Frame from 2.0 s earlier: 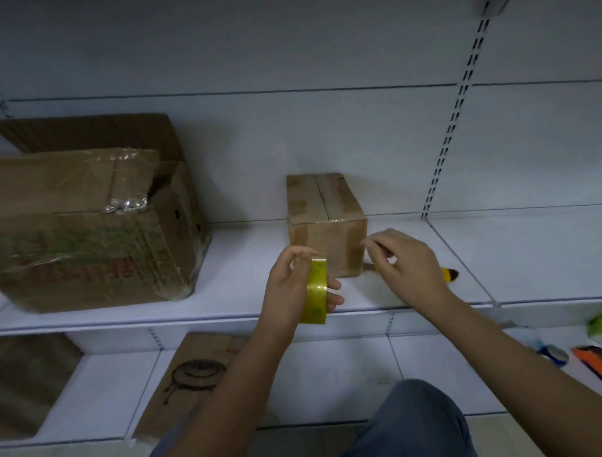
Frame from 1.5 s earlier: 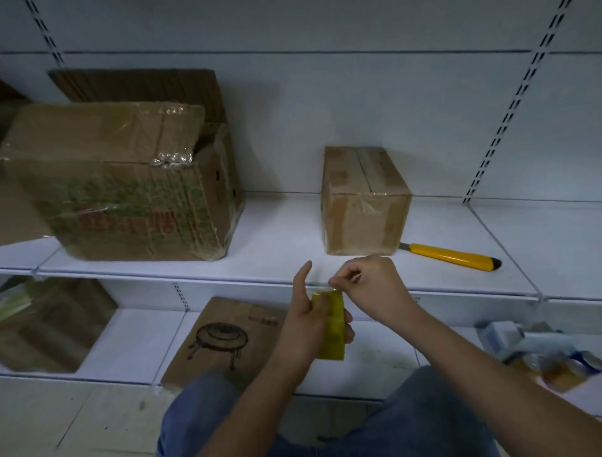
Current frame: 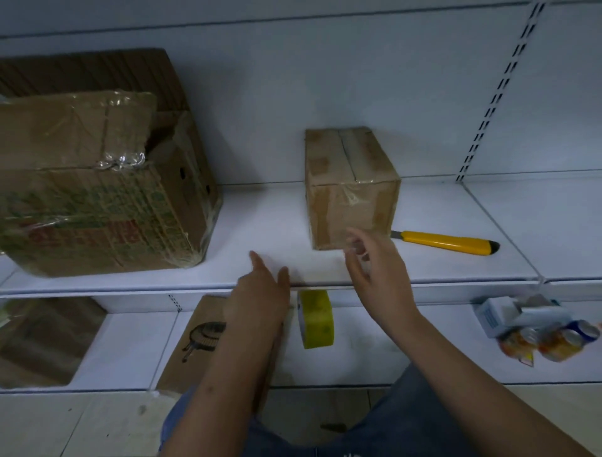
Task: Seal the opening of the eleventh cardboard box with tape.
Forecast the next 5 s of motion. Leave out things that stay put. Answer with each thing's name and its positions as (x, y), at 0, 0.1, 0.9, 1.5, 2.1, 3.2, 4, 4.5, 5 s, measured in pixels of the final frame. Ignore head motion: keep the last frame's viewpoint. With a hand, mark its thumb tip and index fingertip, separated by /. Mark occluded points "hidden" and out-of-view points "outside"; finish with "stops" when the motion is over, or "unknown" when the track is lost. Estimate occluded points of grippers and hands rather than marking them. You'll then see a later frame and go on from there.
small brown cardboard box: (350, 188) (350, 188) (352, 172) (325, 189) (305, 185) (297, 189) stops
yellow tape roll: (316, 318) (316, 318) (316, 318) (316, 318) (316, 318) (316, 318) (289, 338) (259, 263) (211, 198)
left hand: (283, 262)/(251, 246) (270, 233)/(244, 218) (347, 213)/(347, 186) (323, 198)/(281, 168) (289, 206)/(263, 167) (287, 287)/(276, 299) (302, 291)/(304, 299) (294, 236)/(301, 223) (238, 192)/(242, 152)
right hand: (348, 247)/(347, 230) (371, 219)/(371, 203) (378, 165)/(399, 140) (343, 184)/(357, 168) (324, 129)/(340, 106) (333, 247)/(339, 263) (321, 240)/(324, 260) (306, 209)/(310, 214) (394, 171)/(389, 176)

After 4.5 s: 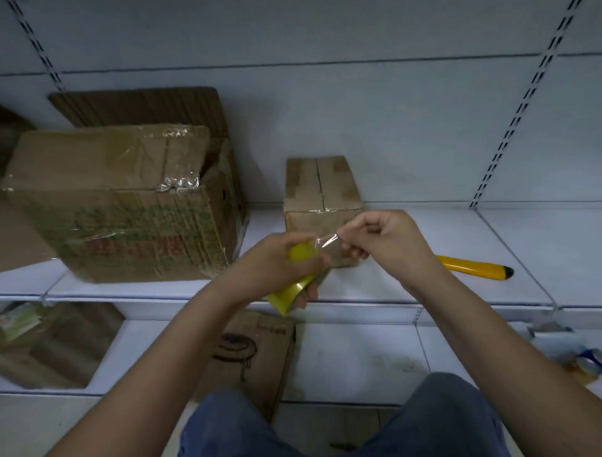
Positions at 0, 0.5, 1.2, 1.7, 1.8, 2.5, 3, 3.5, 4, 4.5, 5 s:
small brown cardboard box: (323, 205) (323, 205) (323, 205) (323, 205) (352, 212) (363, 205) (371, 213) (411, 201) (417, 203) (447, 196) (447, 196)
yellow tape roll: (294, 279) (252, 218) (266, 214) (278, 230) (297, 234) (315, 233) (322, 244) (433, 259) (396, 262) (392, 260) (387, 259)
yellow utility knife: (470, 268) (470, 268) (470, 268) (470, 268) (470, 268) (470, 268) (454, 259) (517, 173) (498, 180) (491, 270) (471, 241)
left hand: (330, 257)/(335, 245) (279, 215)/(282, 180) (291, 209)/(302, 192) (305, 215)/(312, 192) (325, 220)/(328, 195) (333, 215)/(337, 190) (339, 221)/(338, 203) (457, 250)/(433, 206) (425, 245)/(418, 236) (413, 241)/(418, 247) (413, 237)/(413, 241)
right hand: (338, 232)/(342, 237) (417, 200)/(413, 205) (387, 218)/(384, 222) (384, 206)/(395, 218) (407, 194)/(396, 215) (346, 210)/(345, 196) (444, 266)/(452, 257) (444, 193)/(458, 195) (446, 195)/(453, 198) (472, 283)/(481, 300) (439, 250)/(449, 264)

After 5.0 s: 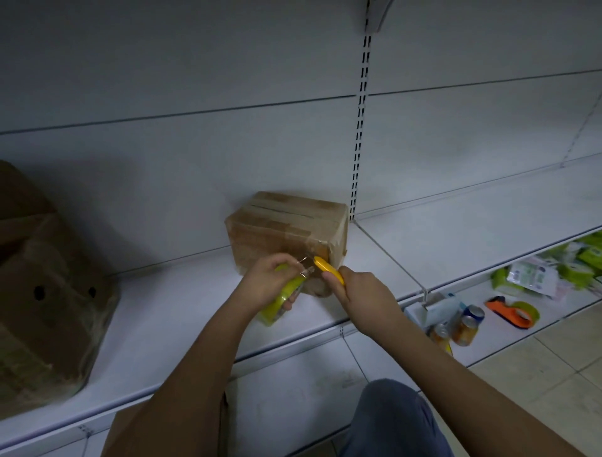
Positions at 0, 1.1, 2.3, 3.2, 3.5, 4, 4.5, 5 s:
small brown cardboard box: (287, 236) (287, 236) (247, 256) (259, 254) (259, 254) (259, 254) (259, 254) (276, 237)
yellow tape roll: (282, 295) (242, 278) (189, 277) (196, 273) (174, 274) (192, 269) (203, 280) (266, 283)
yellow utility knife: (329, 270) (352, 283) (340, 274) stops
left hand: (299, 267)/(301, 271) (249, 247)/(254, 250) (189, 243)/(197, 248) (225, 266)/(215, 204) (203, 268)/(204, 238) (215, 259)/(226, 234) (230, 262)/(236, 234) (281, 253)/(276, 228)
right hand: (325, 274)/(339, 281) (365, 292)/(345, 282) (252, 227)/(262, 236) (249, 228)/(245, 235) (315, 221)/(312, 228) (306, 235)/(301, 243) (310, 232)/(311, 216) (300, 231)/(297, 215)

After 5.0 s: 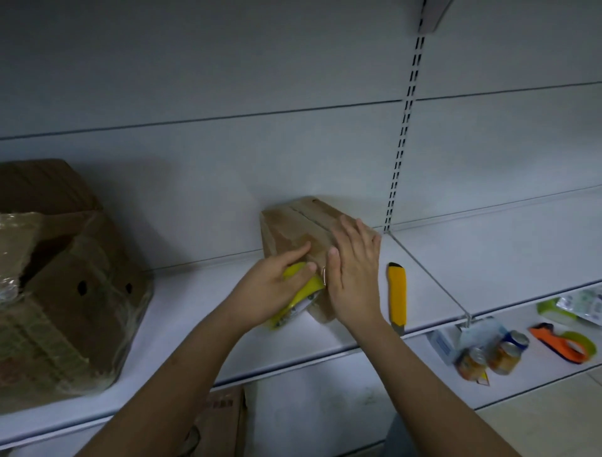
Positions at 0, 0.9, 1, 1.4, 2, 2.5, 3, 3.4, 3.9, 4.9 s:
small brown cardboard box: (309, 247) (331, 246) stops
yellow tape roll: (296, 295) (318, 308) (328, 307) (346, 306) (328, 304) (328, 305) (322, 320) (272, 342) (212, 431) (216, 423)
yellow utility knife: (397, 297) (400, 301) (410, 308) (424, 269) (414, 302) (422, 295) stops
left hand: (315, 266)/(309, 238) (335, 282)/(309, 234) (347, 282)/(313, 235) (358, 281)/(345, 271) (336, 268)/(337, 272) (336, 271)/(336, 274) (320, 285)/(323, 289) (258, 306)/(264, 306) (191, 410)/(199, 394) (196, 363)/(149, 356)
right hand: (335, 243)/(332, 225) (425, 298)/(391, 290) (413, 305)/(400, 301) (426, 284)/(428, 278) (427, 316)/(434, 313) (419, 272)/(420, 260) (398, 247)/(397, 218) (356, 275)/(375, 257) (200, 383)/(201, 389) (225, 339)/(239, 299)

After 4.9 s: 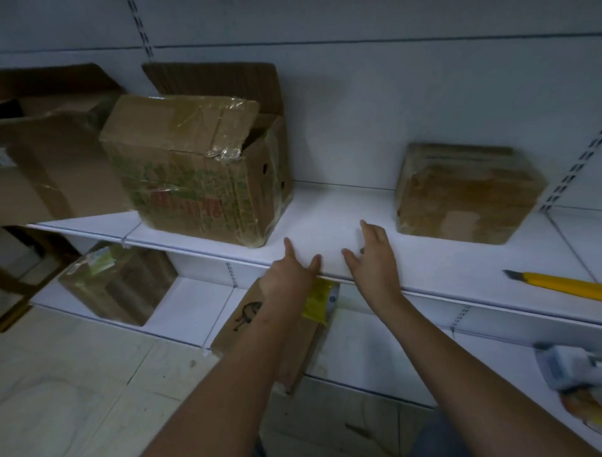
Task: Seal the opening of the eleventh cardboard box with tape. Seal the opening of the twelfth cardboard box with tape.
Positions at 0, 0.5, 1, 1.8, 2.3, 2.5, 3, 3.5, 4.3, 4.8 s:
small brown cardboard box: (466, 194) (463, 192) outside hidden hidden hidden hidden hidden hidden hidden
left hand: (318, 255)/(286, 239) (428, 165)/(404, 158) outside unknown
right hand: (344, 247)/(363, 221) (523, 172)/(544, 162) outside unknown

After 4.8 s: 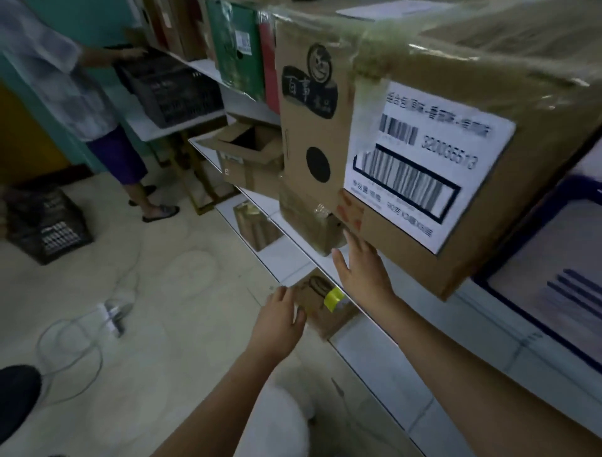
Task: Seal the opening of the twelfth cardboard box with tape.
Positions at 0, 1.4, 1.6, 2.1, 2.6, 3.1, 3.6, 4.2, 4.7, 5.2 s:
yellow tape roll: (335, 300) (335, 300) (335, 300) (335, 300) (335, 300) (335, 300) (335, 300) (326, 301) (321, 294) (322, 302)
cardboard box with green and red print: (310, 219) (332, 222) (334, 236) (334, 241) (354, 257) (364, 255) (358, 254) stops
left hand: (302, 305)/(296, 290) (322, 199)/(313, 187) (329, 206)/(313, 202) (329, 217)/(339, 208) (359, 244)/(353, 244) (365, 235)/(375, 225) (318, 261)/(320, 261) (336, 287)/(332, 292) (330, 285)/(323, 283) (331, 285)/(331, 290)
right hand: (332, 247)/(347, 226) (340, 245)/(356, 233) (346, 244)/(364, 230) (361, 234)/(367, 224) (381, 236)/(388, 229) (395, 235)/(402, 225) (350, 286)/(351, 281) (355, 290)/(354, 282) (356, 290)/(355, 284) (339, 269)/(337, 278)

